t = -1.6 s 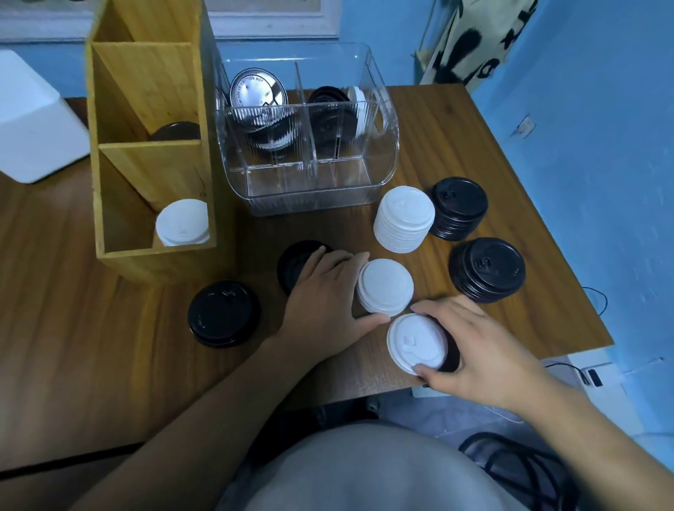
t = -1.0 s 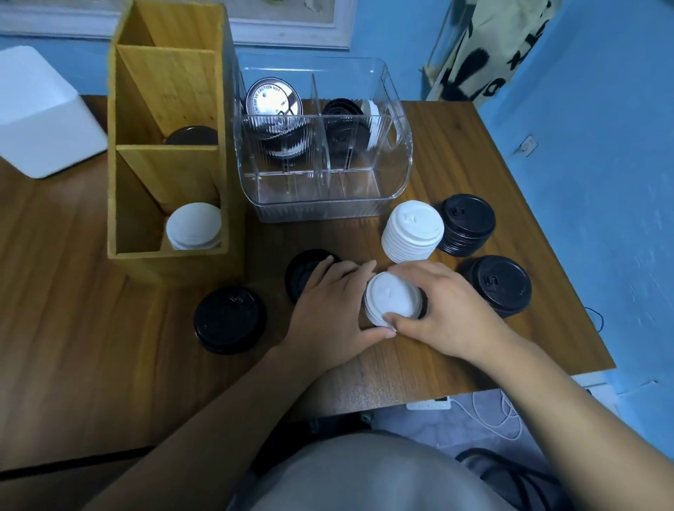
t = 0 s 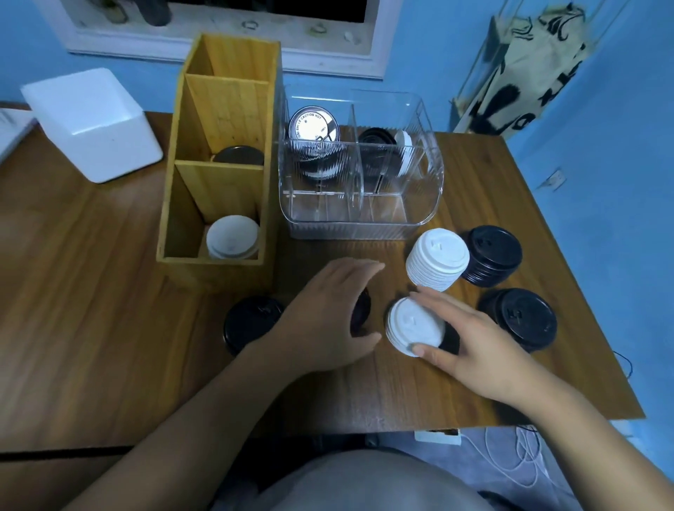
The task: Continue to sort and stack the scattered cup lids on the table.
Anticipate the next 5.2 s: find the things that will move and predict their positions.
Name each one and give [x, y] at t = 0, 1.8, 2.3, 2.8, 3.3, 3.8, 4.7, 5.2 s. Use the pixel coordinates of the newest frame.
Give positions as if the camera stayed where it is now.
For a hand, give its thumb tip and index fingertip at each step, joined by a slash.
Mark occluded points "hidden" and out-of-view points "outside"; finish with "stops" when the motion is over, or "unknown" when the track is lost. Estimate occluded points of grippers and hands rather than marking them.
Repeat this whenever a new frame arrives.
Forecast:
white cup lid: [416, 325] [439, 323] [439, 323] [439, 323] [439, 323] [439, 323] [439, 323] [413, 318]
black cup lid: [358, 309] [559, 312] [556, 317] [563, 210] [530, 229] [518, 235] [516, 226] [516, 226]
stack of black lids: [521, 318] [521, 318] [533, 325] [537, 222] [513, 238] [508, 244] [511, 235] [511, 235]
small stack of black lids: [252, 322] [252, 322] [252, 322] [252, 322] [252, 322] [252, 322] [252, 322] [322, 319]
right hand: [415, 348]/[410, 292] [534, 344]/[516, 284] [531, 361]/[520, 293] [539, 247]/[534, 181] [519, 240]/[498, 202] [506, 251]/[499, 210] [467, 325]/[449, 297] [410, 354]/[414, 319]

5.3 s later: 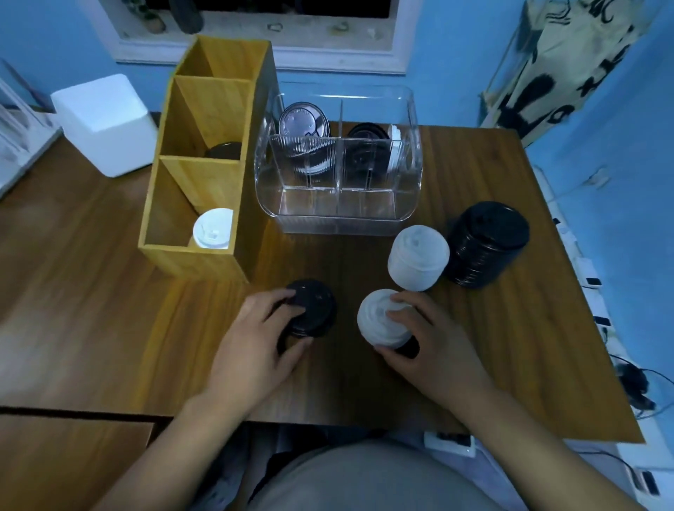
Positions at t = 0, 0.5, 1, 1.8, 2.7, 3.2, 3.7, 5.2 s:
white cup lid: [384, 317] [435, 232] [421, 234] [419, 240] stops
short stack of white lids: [384, 322] [431, 239] [418, 242] [412, 249] hidden hidden hidden hidden
small stack of black lids: [307, 308] [290, 273] [290, 273] [290, 273] [329, 337] [435, 317] [546, 206] hidden
left hand: [306, 343]/[299, 313] [422, 289]/[388, 215] [425, 280]/[398, 229] [380, 292]/[363, 225] [342, 390]/[320, 308] [361, 305]/[365, 258] [514, 267]/[483, 179] [317, 109]/[302, 85]
right hand: [380, 351]/[389, 318] [432, 264]/[441, 228] [416, 259]/[425, 227] [417, 264]/[427, 237] [373, 332]/[372, 299] [422, 357]/[431, 291] [516, 250]/[507, 200] [393, 163]/[389, 155]

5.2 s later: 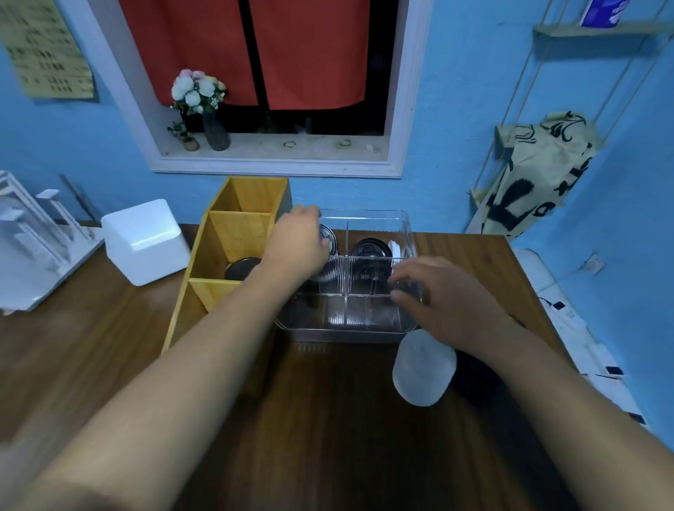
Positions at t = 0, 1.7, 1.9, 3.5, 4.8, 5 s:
glossy black cup lid: [324, 241] [335, 427] [332, 425] [344, 411] [349, 442] [349, 442]
white cup lids: [395, 253] hidden [391, 244] [311, 471] hidden hidden
left hand: [326, 238]/[314, 218] [343, 459]/[344, 382] [334, 454]/[335, 386] [310, 480]/[308, 397] [346, 479]/[336, 405] [349, 481]/[345, 409]
right hand: [394, 291]/[391, 281] [387, 243]/[393, 239] [399, 227]/[393, 224] [361, 448]/[341, 413] [371, 271]/[367, 261] [373, 234]/[370, 229]

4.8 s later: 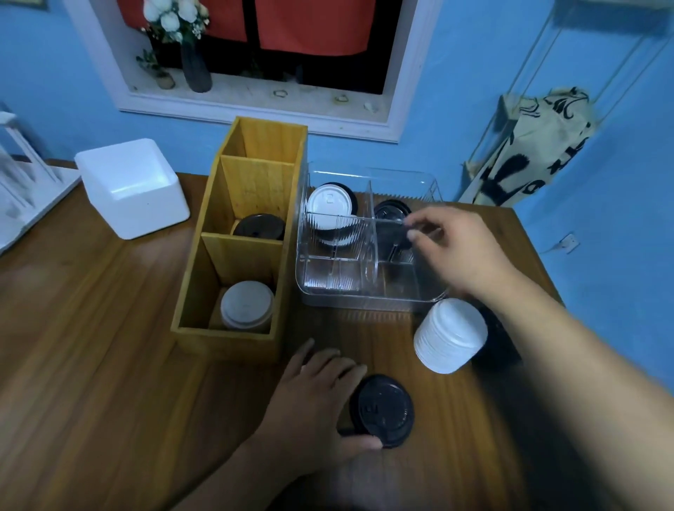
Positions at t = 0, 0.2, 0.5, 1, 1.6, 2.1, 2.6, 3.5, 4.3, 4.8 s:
black cup lids: [392, 220] [392, 220] [391, 213] [440, 277] [443, 431] [460, 439] [417, 409] [380, 408] [466, 440] [386, 406]
left hand: [382, 444]/[364, 372] [386, 446]/[373, 375] [384, 440]/[377, 381] [383, 437]/[369, 372] [384, 437]/[368, 371] [384, 442]/[366, 373] [384, 443]/[368, 366] [381, 457]/[368, 374] [383, 452]/[370, 377] [383, 450]/[366, 368]
right hand: [411, 235]/[405, 224] [401, 196]/[396, 190] [398, 210]/[393, 201] [484, 277]/[481, 266] [489, 462]/[484, 437] [441, 474]/[464, 391] [396, 444]/[411, 372] [362, 445]/[369, 380] [454, 482]/[454, 402] [367, 444]/[390, 377]

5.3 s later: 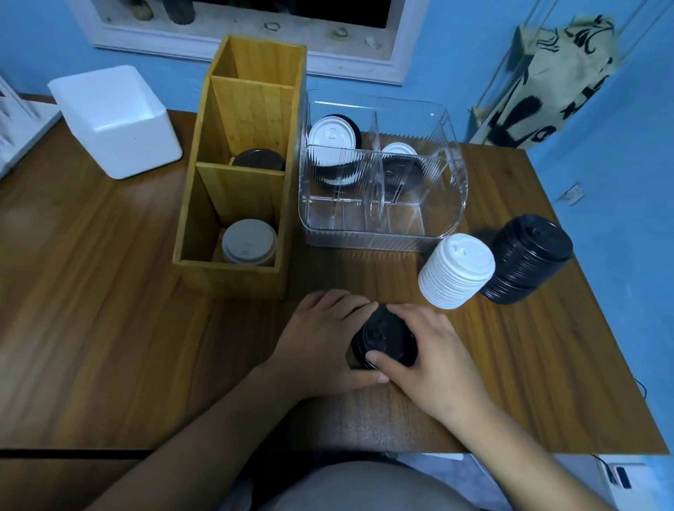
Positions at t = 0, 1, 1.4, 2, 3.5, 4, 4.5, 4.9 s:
black cup lids: [401, 171] [401, 171] [401, 171] [400, 143] [451, 364] [464, 359] [384, 337] [389, 336]
right hand: [371, 355]/[386, 309] [377, 354]/[383, 311] [417, 147]/[412, 145] [384, 149]/[399, 148] [436, 382]/[459, 318] [453, 395]/[453, 319] [365, 365]/[386, 309] [375, 372]/[384, 306]

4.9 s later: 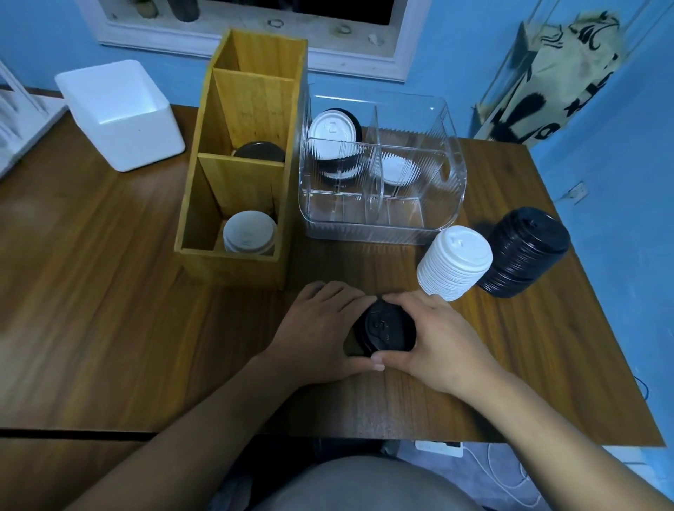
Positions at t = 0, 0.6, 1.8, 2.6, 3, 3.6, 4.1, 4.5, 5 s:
white cup lids: hidden hidden hidden hidden hidden hidden [339, 324] [325, 321] [319, 323]
white cup lid: [396, 170] [396, 170] [396, 170] [401, 169] [401, 143] [459, 316] [473, 345] [476, 343] [385, 391]
single black cup lid: hidden hidden hidden hidden hidden [441, 306] [466, 349] [474, 351] [474, 351]
left hand: [385, 363]/[371, 299] [385, 359]/[370, 291] [385, 357]/[370, 286] [383, 346]/[373, 291] [381, 350]/[373, 293] [384, 349]/[369, 290] [379, 345]/[365, 288] [346, 351]/[338, 282] [322, 358]/[320, 287]
right hand: [372, 360]/[382, 297] [374, 358]/[378, 293] [382, 363]/[363, 288] [380, 181]/[391, 169] [379, 153]/[396, 138] [440, 351]/[440, 286] [456, 383]/[462, 299] [457, 381]/[470, 299] [394, 433]/[394, 367]

